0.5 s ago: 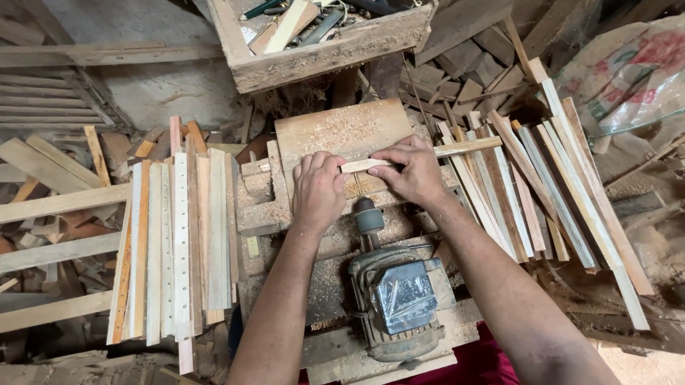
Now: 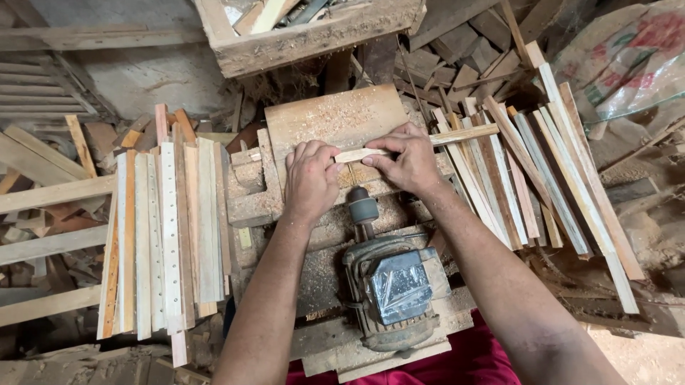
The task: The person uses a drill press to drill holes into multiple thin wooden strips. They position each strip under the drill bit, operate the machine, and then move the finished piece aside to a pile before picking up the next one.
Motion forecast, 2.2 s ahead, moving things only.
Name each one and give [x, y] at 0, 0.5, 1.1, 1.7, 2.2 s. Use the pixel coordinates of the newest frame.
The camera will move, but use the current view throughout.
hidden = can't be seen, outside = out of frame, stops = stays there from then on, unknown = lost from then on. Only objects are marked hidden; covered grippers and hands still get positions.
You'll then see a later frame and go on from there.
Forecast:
thin pale wooden strip: [402, 144] [403, 146] [392, 145] [392, 148] [380, 146]

